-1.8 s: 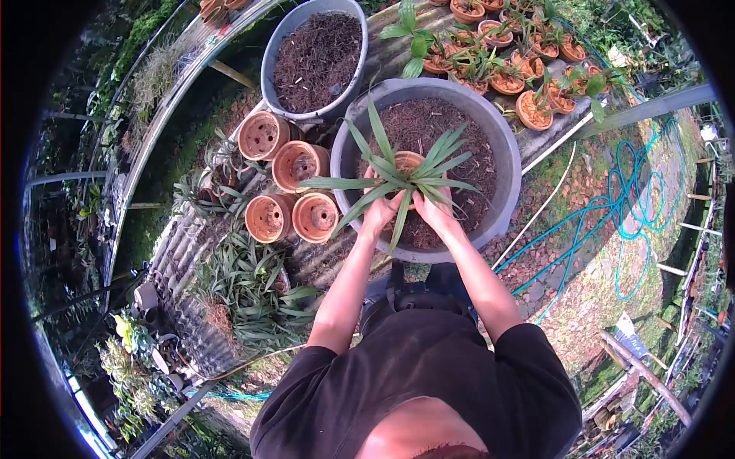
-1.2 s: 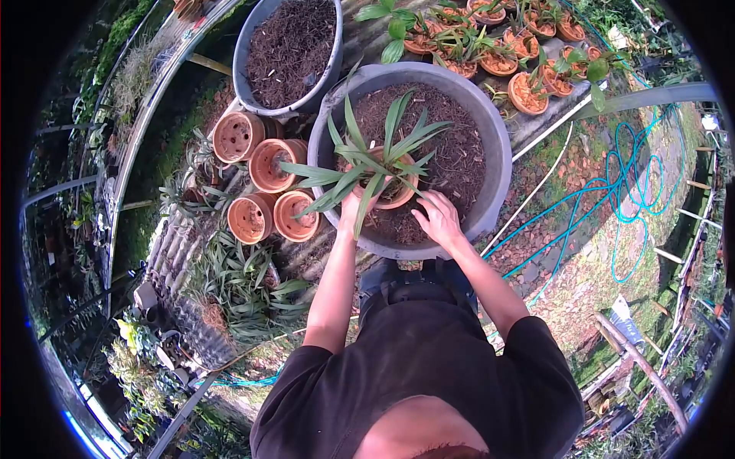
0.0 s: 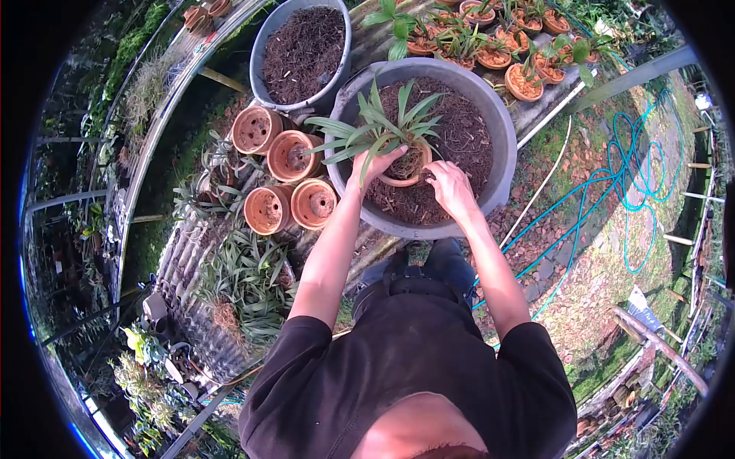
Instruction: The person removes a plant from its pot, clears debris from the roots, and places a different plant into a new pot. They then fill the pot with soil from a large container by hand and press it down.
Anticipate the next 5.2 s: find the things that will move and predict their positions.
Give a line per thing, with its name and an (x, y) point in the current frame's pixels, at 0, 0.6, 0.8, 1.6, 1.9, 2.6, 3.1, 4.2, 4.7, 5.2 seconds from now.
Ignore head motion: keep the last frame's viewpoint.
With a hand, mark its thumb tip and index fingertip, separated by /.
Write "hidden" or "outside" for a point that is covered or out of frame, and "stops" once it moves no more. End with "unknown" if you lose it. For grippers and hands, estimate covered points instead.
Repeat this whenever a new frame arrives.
green plant with long narrow leaves: (399, 135) (397, 135) (398, 137) (398, 140) (398, 142) (395, 143) (400, 146) (392, 176) (387, 170) (388, 176)
terracotta pot with plant: (403, 160) (403, 159) (404, 159) (405, 160) (406, 162) (401, 161) (403, 162) (397, 179) (393, 172) (393, 172)
left hand: (407, 150)/(396, 137) (404, 148)/(394, 137) (405, 149)/(396, 139) (405, 153)/(395, 141) (403, 157)/(394, 140) (403, 156)/(397, 143) (403, 160)/(396, 147) (392, 184)/(381, 174) (388, 179)/(376, 163) (388, 184)/(381, 172)
right hand: (433, 180)/(429, 168) (406, 181)/(409, 166) (392, 192)/(396, 175) (443, 194)/(443, 192) (450, 191)/(444, 189) (425, 152)/(420, 139) (421, 165)/(415, 151) (405, 183)/(421, 173) (445, 165)/(448, 153) (441, 150)/(442, 146)

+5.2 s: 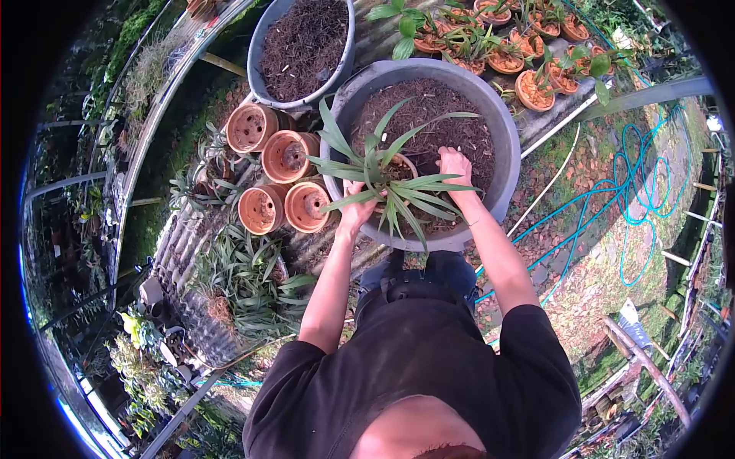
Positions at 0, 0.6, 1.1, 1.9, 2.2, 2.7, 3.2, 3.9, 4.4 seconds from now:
green plant with long narrow leaves: (382, 186) (381, 187) (382, 183) (385, 163) (375, 163) (370, 160) (366, 161) (367, 168) (371, 168)
terracotta pot with plant: (388, 182) (384, 181) (387, 178) (387, 165) (380, 168) (381, 167) (380, 167) (375, 171) (382, 167)
left hand: (382, 194)/(376, 181) (386, 195)/(377, 185) (384, 193)/(376, 180) (379, 175)/(377, 154) (377, 184)/(373, 156) (374, 175)/(364, 156) (374, 178)/(364, 159) (376, 187)/(367, 168) (377, 187)/(371, 168)
right hand: (441, 161)/(442, 156) (385, 172)/(385, 168) (392, 187)/(384, 159) (404, 172)/(408, 177) (393, 179)/(404, 181) (450, 178)/(454, 158) (440, 176)/(442, 166) (399, 160)/(390, 147) (413, 164)/(411, 152)

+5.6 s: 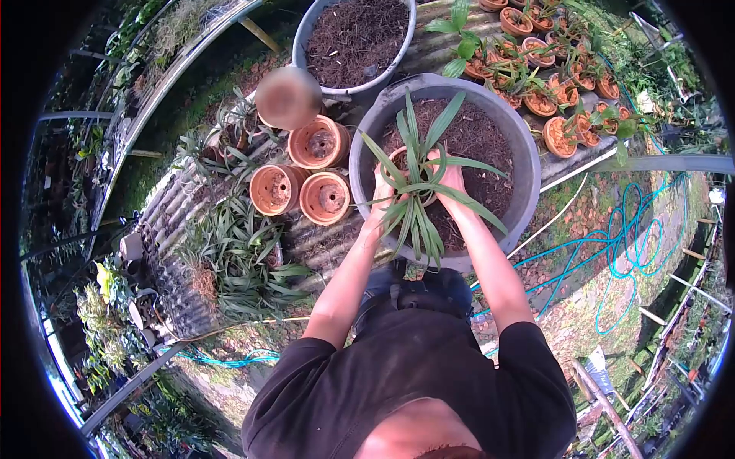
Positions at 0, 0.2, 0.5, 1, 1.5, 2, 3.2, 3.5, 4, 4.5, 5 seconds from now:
green plant with long narrow leaves: (415, 186) (416, 186) (416, 183) (407, 176) (408, 173) (405, 170) (428, 162) (430, 163) (428, 161) stops
left hand: (409, 194)/(408, 175) (407, 192)/(408, 172) (407, 192)/(408, 171) (401, 201)/(403, 180) (400, 194)/(400, 170) (389, 157)/(389, 144) (405, 188)/(406, 192) (405, 188)/(411, 192) (405, 187)/(407, 194) (400, 181)/(396, 185) (398, 181)/(392, 179)
right hand: (424, 165)/(423, 155) (420, 161)/(417, 155) (420, 161)/(412, 158) (451, 210)/(460, 195) (452, 228)/(457, 221) (473, 216)/(481, 203) (458, 216)/(458, 206) (427, 196)/(423, 183) (414, 204)/(417, 189) (470, 218)/(485, 200) (469, 217)/(484, 200)

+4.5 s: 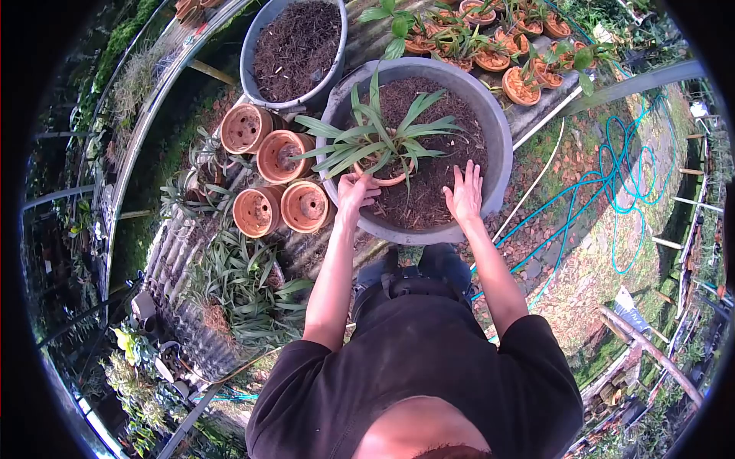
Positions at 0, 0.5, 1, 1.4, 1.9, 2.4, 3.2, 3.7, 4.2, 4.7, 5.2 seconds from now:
left hand: (368, 169)/(367, 175) (365, 170)/(361, 170) (366, 171)/(364, 172) (371, 171)/(378, 180) (375, 172)/(382, 181) (376, 171)/(380, 178) (376, 170)/(388, 180) (374, 171)/(383, 179) (375, 174)/(374, 179) (355, 159)/(359, 163) (366, 171)/(364, 165)
right hand: (449, 187)/(458, 165) (449, 187)/(459, 166) (432, 195)/(442, 175) (434, 192)/(438, 174) (430, 194)/(434, 181) (435, 186)/(445, 176) (399, 182)/(403, 162) (396, 187)/(403, 165) (419, 185)/(420, 173) (436, 209)/(438, 196) (437, 180)/(445, 168)

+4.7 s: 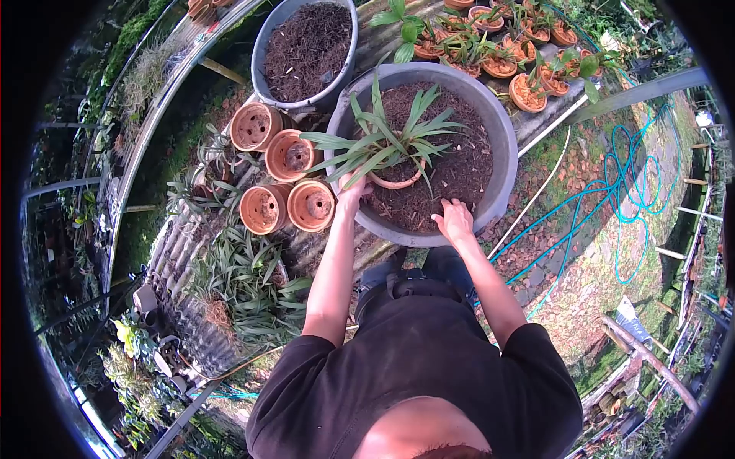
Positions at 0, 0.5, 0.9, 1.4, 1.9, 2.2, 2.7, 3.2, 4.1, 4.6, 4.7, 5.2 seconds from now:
green plant with long narrow leaves: (399, 145) (398, 144) (393, 148) (389, 148) (384, 149) (383, 149) (384, 151) (384, 150) (391, 182) stops
terracotta pot with plant: (396, 161) (396, 160) (392, 161) (389, 162) (387, 163) (386, 164) (387, 165) (388, 164) (392, 182) stops
left hand: (363, 160)/(366, 165) (373, 172)/(371, 166) (377, 173)/(374, 166) (372, 173)/(372, 164) (366, 172)/(370, 164) (363, 172)/(367, 164) (364, 169)/(367, 162) (364, 170)/(366, 161) (368, 178)/(367, 167) (375, 182)/(377, 175) (375, 180)/(377, 174) (374, 176)/(376, 170)
right hand: (441, 212)/(444, 199) (442, 183)/(450, 171) (412, 157)/(412, 146) (415, 180)/(416, 156) (396, 188)/(404, 163) (397, 189)/(400, 172) (406, 180)/(407, 177) (429, 183)/(432, 176) (429, 175)/(431, 166) (416, 186)/(412, 170) (411, 193)/(404, 175) (417, 166)/(419, 162)

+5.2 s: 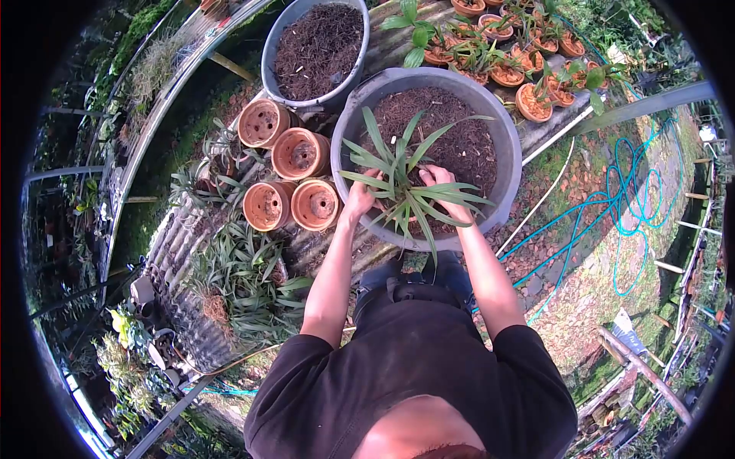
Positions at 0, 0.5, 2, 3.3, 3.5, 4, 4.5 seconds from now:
green plant with long narrow leaves: (401, 186) (382, 155) (388, 160) (392, 162) (391, 162) (393, 160) (373, 172)
terracotta pot with plant: (400, 186) (387, 167) (391, 177) (399, 175) (398, 175) (397, 175) (388, 182)
left hand: (380, 178)/(382, 172) (362, 169)/(370, 169) (371, 172)/(380, 175) (375, 174)/(382, 175) (375, 172)/(383, 174) (375, 171)/(384, 173) (360, 181)/(364, 183)
right hand: (422, 170)/(424, 166) (407, 162)/(409, 164) (420, 187)/(416, 174) (383, 217)/(383, 193) (393, 215)/(389, 195) (413, 213)/(414, 187) (445, 200)/(452, 184)

